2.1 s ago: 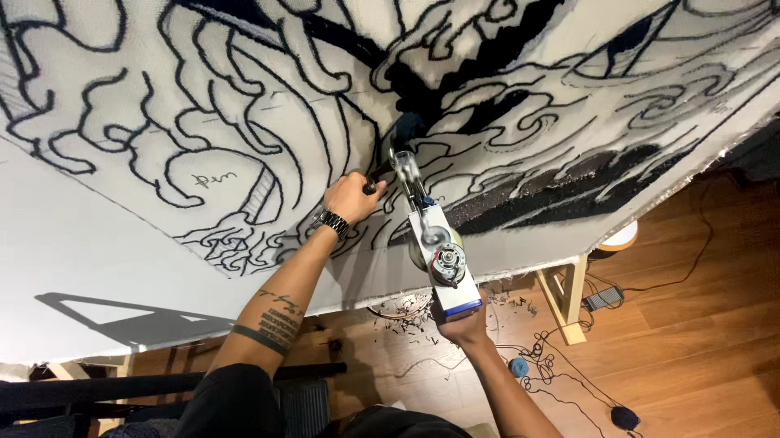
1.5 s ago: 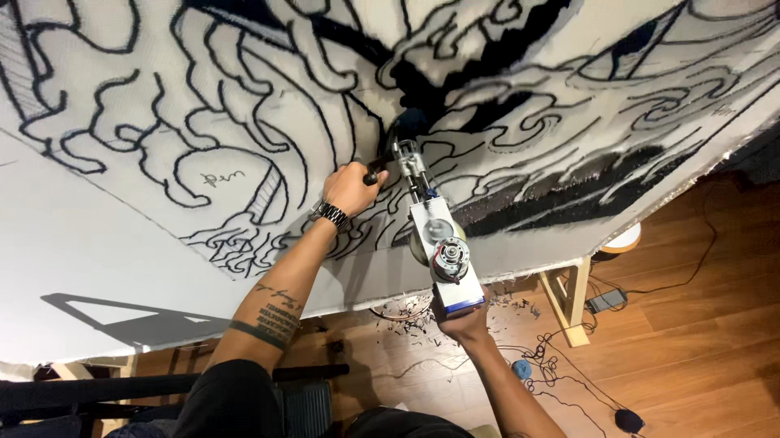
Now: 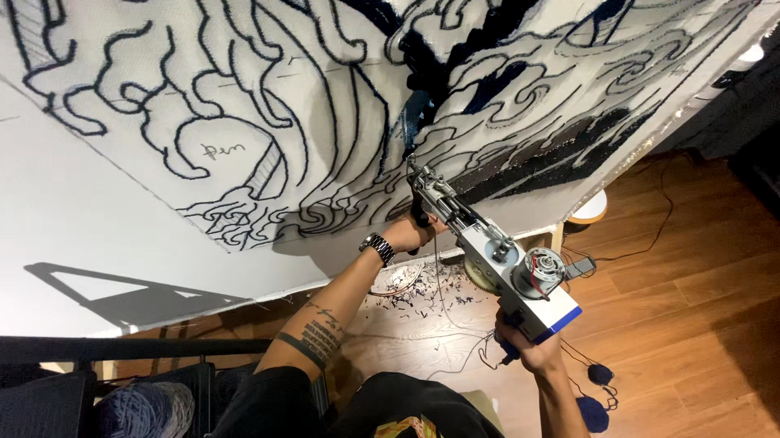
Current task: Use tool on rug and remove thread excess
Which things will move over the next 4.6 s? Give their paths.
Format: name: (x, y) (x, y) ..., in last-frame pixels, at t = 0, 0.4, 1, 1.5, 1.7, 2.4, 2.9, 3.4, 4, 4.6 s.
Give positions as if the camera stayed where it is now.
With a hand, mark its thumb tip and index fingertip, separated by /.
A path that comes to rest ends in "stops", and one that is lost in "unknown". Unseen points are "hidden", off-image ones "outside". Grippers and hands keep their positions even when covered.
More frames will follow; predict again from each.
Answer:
white and blue tufting gun: (500, 252) (501, 248) (456, 242) (450, 247) (452, 242) (447, 226) (435, 202) (433, 197) (434, 189) (439, 182)
left hand: (446, 226)/(432, 232) (433, 220)/(440, 225) (409, 203)/(399, 211) (405, 205)/(394, 219) (407, 201)/(392, 212) (401, 187)/(388, 201) (383, 150)/(365, 169) (378, 148)/(365, 167) (377, 136)/(363, 158) (376, 133)/(362, 155)
right hand: (498, 326)/(500, 310) (503, 323)/(496, 295) (458, 313)/(460, 303) (455, 316)/(456, 306) (453, 313)/(455, 303) (446, 295)/(448, 283) (429, 266)/(434, 257) (429, 256)/(437, 254) (434, 248)/(441, 248) (438, 242)/(444, 241)

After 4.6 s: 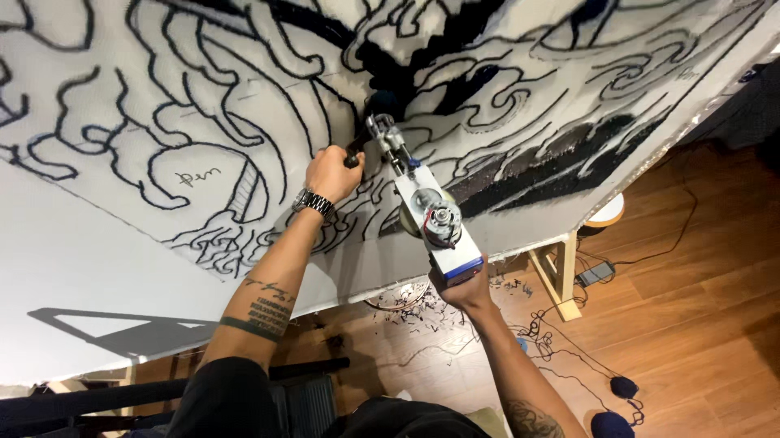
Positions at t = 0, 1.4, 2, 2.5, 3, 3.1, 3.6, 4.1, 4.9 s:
white and blue tufting gun: (427, 203) (451, 279) (450, 264) (448, 255) (435, 227) (431, 225) (425, 219) (425, 215) (426, 206)
left hand: (361, 157)/(347, 179) (410, 232)/(416, 233) (420, 227)/(415, 224) (417, 225)/(409, 226) (390, 193)/(370, 211) (377, 183)/(361, 203) (367, 171)/(351, 192) (359, 167)/(348, 190) (357, 155)/(349, 178)
right hand: (427, 266)/(434, 265) (482, 344)/(468, 321) (468, 334)/(467, 316) (460, 328)/(465, 316) (442, 295)/(452, 293) (436, 289)/(446, 289) (425, 281)/(447, 283) (442, 274)/(450, 269) (459, 260)/(451, 248)

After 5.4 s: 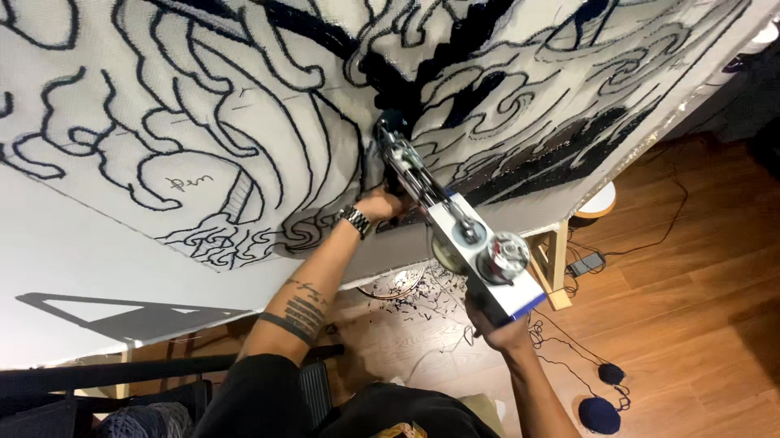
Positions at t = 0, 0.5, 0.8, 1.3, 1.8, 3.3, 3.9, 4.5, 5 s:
white and blue tufting gun: (468, 232) (467, 270) (452, 289) (441, 292) (489, 274) (426, 257) (420, 233) (416, 223) (419, 218)
left hand: (398, 203)/(392, 205) (406, 206)/(418, 207) (395, 213)/(402, 216) (387, 215)/(400, 223) (414, 247)/(396, 262) (364, 212)/(349, 228) (361, 192)/(345, 209) (355, 182)/(340, 199) (356, 179)/(345, 191)
right hand: (456, 302)/(462, 294) (478, 336)/(481, 316) (472, 350)/(476, 327) (471, 346)/(476, 320) (487, 343)/(480, 329) (432, 314)/(440, 304) (429, 293)/(438, 287) (421, 281)/(429, 279) (424, 275)/(433, 277)

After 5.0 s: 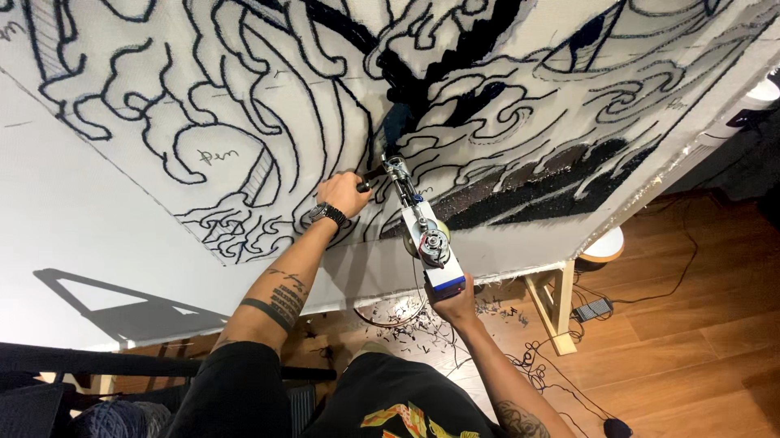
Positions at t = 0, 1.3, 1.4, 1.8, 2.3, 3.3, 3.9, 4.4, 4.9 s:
white and blue tufting gun: (425, 227) (426, 216) (426, 213) (426, 208) (463, 225) (477, 265) (474, 267) (470, 270) (441, 265)
left hand: (370, 188)/(358, 198) (368, 179)/(355, 191) (368, 177)/(356, 190) (368, 170)/(356, 184) (418, 209)/(414, 217) (426, 251)/(414, 248) (427, 260)/(429, 263) (422, 257)/(414, 258) (389, 231)/(376, 240)
right hand: (426, 282)/(435, 285) (429, 273)/(437, 282) (430, 272)/(437, 281) (431, 265)/(438, 274) (456, 293)/(461, 293) (486, 338)/(482, 323) (485, 340)/(478, 330) (477, 343)/(478, 325) (450, 336)/(453, 321)

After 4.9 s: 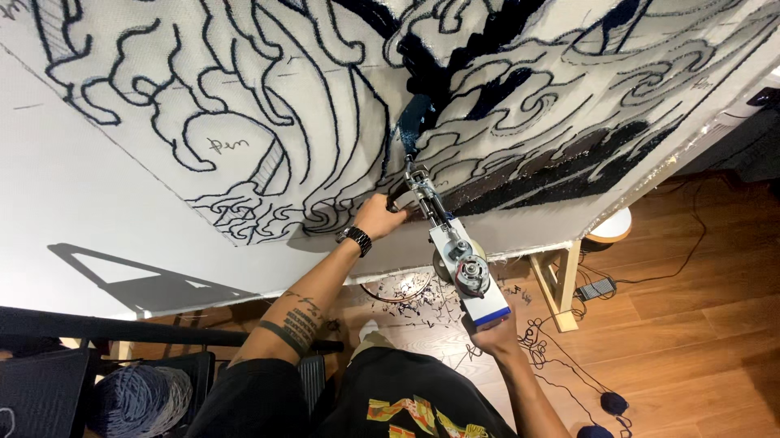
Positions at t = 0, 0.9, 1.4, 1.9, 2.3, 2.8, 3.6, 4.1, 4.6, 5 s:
white and blue tufting gun: (456, 248) (450, 226) (448, 199) (450, 199) (440, 205) (440, 201) (440, 193) (445, 195) (484, 223) (485, 255)
left hand: (403, 213)/(390, 222) (399, 195)/(384, 207) (387, 169)/(372, 185) (389, 170)/(375, 185) (385, 171)/(371, 184) (380, 163)/(370, 179) (376, 152)/(369, 168) (383, 158)/(379, 170) (443, 200)/(435, 212) (449, 233)/(437, 239)
right hand: (462, 317)/(465, 302) (463, 294)/(471, 283) (440, 255)/(451, 256) (452, 262)/(458, 262) (448, 266)/(457, 262) (447, 260)/(459, 256) (447, 254)/(457, 256) (446, 256)/(456, 260) (488, 296)/(501, 280) (491, 322)/(501, 298)

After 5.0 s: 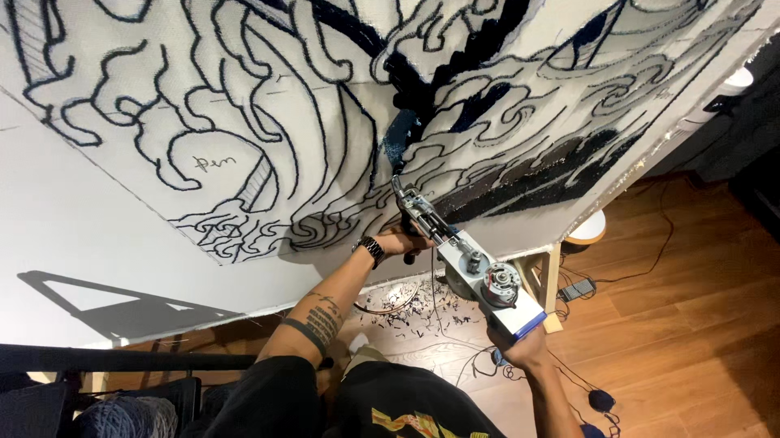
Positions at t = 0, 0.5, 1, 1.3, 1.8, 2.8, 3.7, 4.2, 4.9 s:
white and blue tufting gun: (470, 262) (445, 256) (443, 251) (439, 244) (428, 215) (424, 208) (427, 200) (447, 208) (479, 250)
left hand: (434, 241)/(423, 249) (422, 238)/(416, 232) (418, 230)/(412, 228) (409, 223)/(398, 227) (394, 192)/(367, 199) (375, 164)/(356, 184) (374, 158)/(355, 178) (426, 191)/(410, 191) (436, 239)/(429, 245)
right hand: (479, 328)/(488, 304) (456, 324)/(466, 314) (455, 315)/(464, 305) (450, 310)/(462, 298) (437, 277)/(447, 268) (433, 268)/(445, 261) (438, 259)/(449, 256) (456, 274)/(466, 265) (491, 313)/(500, 298)

